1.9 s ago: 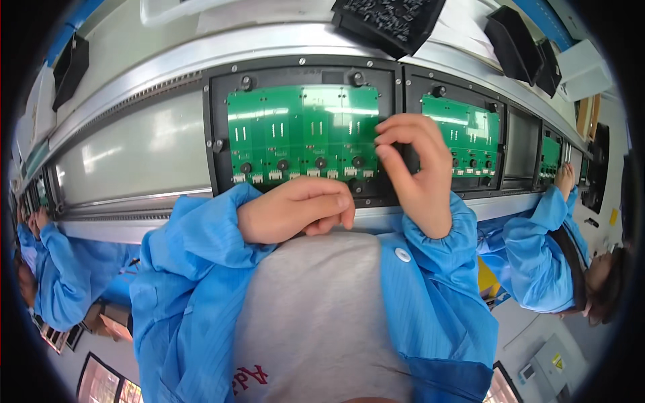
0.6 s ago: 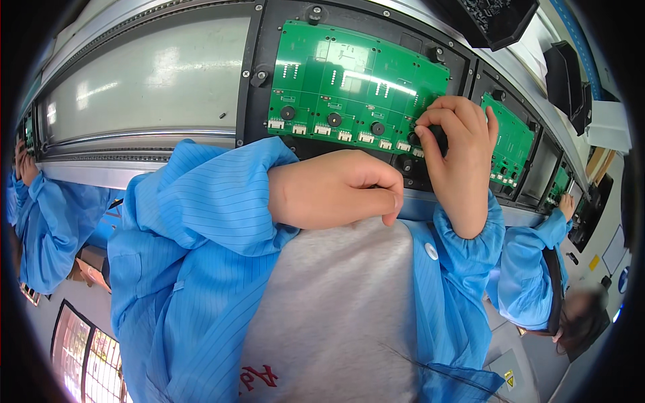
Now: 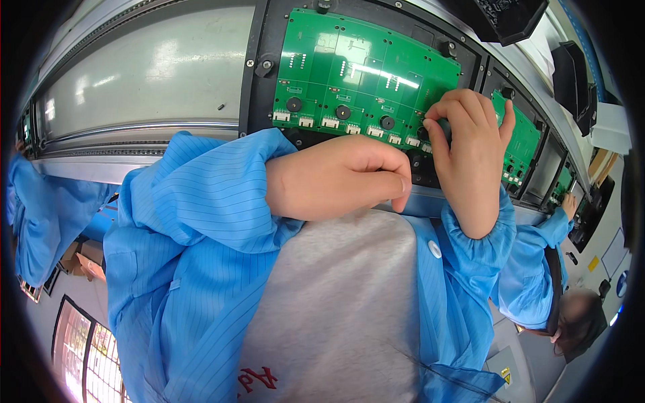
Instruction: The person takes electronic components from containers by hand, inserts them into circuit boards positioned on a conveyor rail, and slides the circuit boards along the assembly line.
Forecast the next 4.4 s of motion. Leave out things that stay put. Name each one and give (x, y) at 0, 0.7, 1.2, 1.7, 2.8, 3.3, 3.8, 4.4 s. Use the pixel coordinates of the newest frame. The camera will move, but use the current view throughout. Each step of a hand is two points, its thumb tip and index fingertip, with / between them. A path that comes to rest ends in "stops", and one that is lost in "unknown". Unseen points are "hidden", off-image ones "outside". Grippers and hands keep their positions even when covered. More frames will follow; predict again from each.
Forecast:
handful of small black capacitors: hidden (380, 134) (360, 130) (354, 132) (328, 118) (333, 117) (327, 117) (331, 109)
small black capacitor: hidden (389, 133) (408, 144) (398, 152) (388, 110) (391, 111) (390, 108) (397, 110)
left hand: (397, 191)/(396, 212) (360, 66)/(424, 103) (394, 146)/(404, 142) (389, 155)/(395, 151) (343, 86)/(369, 104) (347, 85)/(373, 106) (342, 85)/(369, 108) (344, 70)/(375, 99)
right hand: (441, 123)/(443, 120) (400, 142)/(403, 133) (405, 153)/(414, 143) (392, 162)/(397, 147) (399, 118)/(398, 114) (404, 116)/(406, 112) (401, 110)/(402, 107) (413, 112)/(414, 107)

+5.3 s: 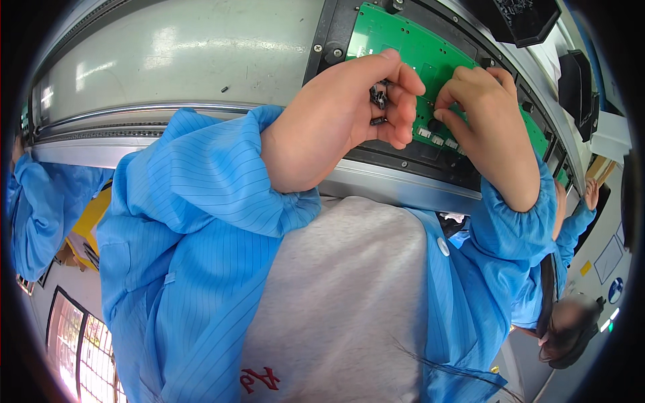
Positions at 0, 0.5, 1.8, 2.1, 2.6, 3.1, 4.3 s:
handful of small black capacitors: (378, 99) (380, 104) hidden (388, 102) (389, 102) (375, 93) (372, 82)
small black capacitor: hidden hidden (440, 121) (441, 122) (442, 121) (433, 108) (433, 99)
left hand: (393, 50)/(422, 90) (399, 60)/(421, 99) (424, 92)/(437, 101) (426, 122)/(432, 117) (429, 121)/(428, 126) (389, 58)/(428, 69) (383, 44)/(421, 57)
right hand: (451, 112)/(452, 109) (454, 113)/(457, 110) (427, 131)/(437, 118) (431, 131)/(443, 118) (433, 131)/(446, 118) (435, 113)/(437, 108) (439, 106)/(441, 96)

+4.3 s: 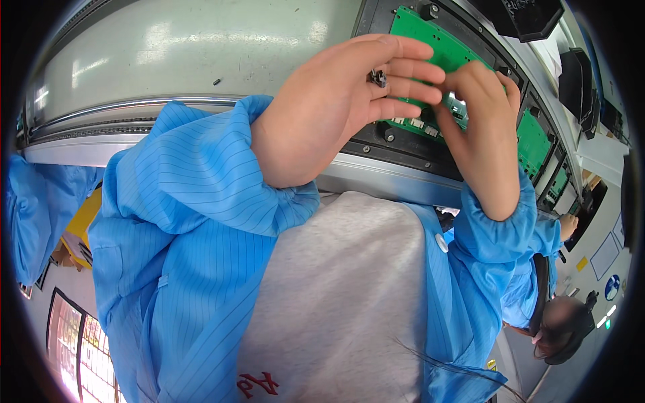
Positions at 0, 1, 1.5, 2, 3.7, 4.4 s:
handful of small black capacitors: (377, 78) (383, 100) (379, 103) (359, 78) hidden hidden
small black capacitor: hidden (432, 113) (428, 123) (403, 92) (394, 91) (391, 91)
left hand: (390, 35)/(429, 53) (425, 116)/(433, 118) (414, 109)/(423, 127) (362, 43)/(400, 51) (345, 114)/(373, 100) (340, 109)/(366, 98)
right hand: (446, 106)/(448, 95) (426, 119)/(436, 107) (428, 134)/(434, 119) (411, 101)/(410, 92) (416, 100)/(416, 90) (412, 96)/(412, 89)

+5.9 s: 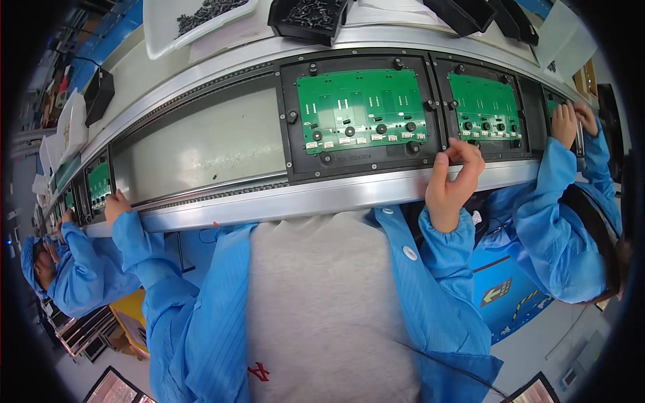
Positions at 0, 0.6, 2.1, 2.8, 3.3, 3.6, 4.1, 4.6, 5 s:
green circuit board in black carrier: (99, 183) (98, 184) (220, 136) (230, 124) (222, 136) stops
left hand: (109, 194)/(109, 202) (112, 194)/(111, 203) (289, 151)/(275, 156) (276, 155)/(274, 157) (159, 139)/(162, 150) (134, 109)/(138, 116) (150, 49)/(150, 52) (250, 27)/(245, 18) (259, 28)/(254, 28)
right hand: (437, 156)/(449, 139) (409, 152)/(413, 126) (377, 158)/(385, 127) (260, 136)/(261, 107) (266, 116)/(264, 102) (266, 119)/(261, 114) unknown

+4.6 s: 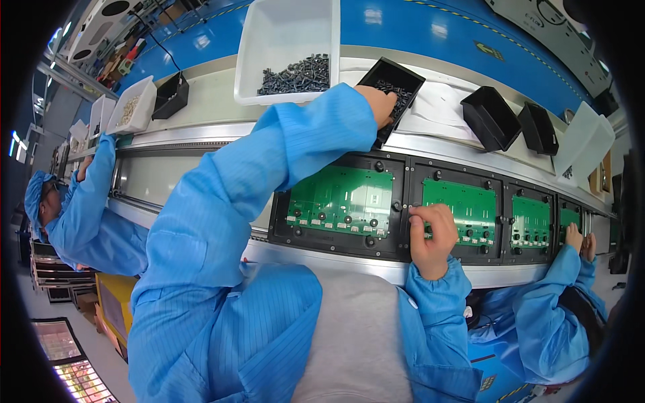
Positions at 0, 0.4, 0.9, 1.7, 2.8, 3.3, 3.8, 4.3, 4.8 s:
handful of small black capacitors: hidden (395, 102) (347, 125) (303, 210) hidden hidden (261, 200) (260, 200) hidden
small black capacitor: (409, 209) (405, 218) (385, 211) (381, 207) (385, 219) (380, 216) stops
left hand: (387, 113)/(385, 102) (390, 115)/(384, 113) (359, 112)/(364, 123) (312, 189)/(321, 198) (236, 186)/(229, 192) (260, 183)/(256, 195) (263, 187)/(258, 198) (261, 188)/(260, 199) unknown
right hand: (417, 219)/(414, 212) (411, 222)/(409, 215) (388, 221)/(386, 211) (382, 215)/(379, 209) (390, 220)/(389, 217) stops

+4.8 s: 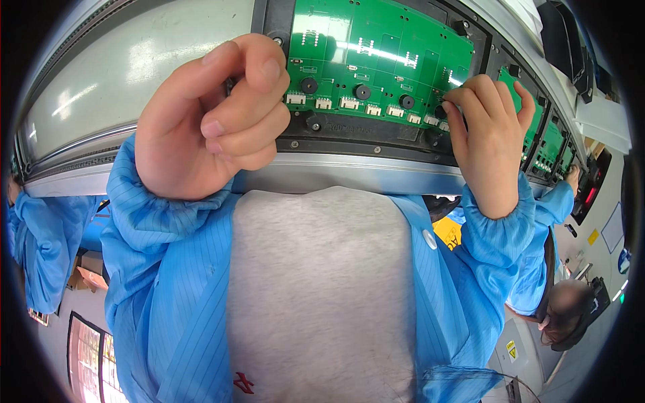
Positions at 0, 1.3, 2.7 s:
small black capacitor: hidden (351, 96) (407, 98)
right hand: (459, 105)/(460, 101) (373, 106)/(366, 86) (401, 113)/(405, 99)

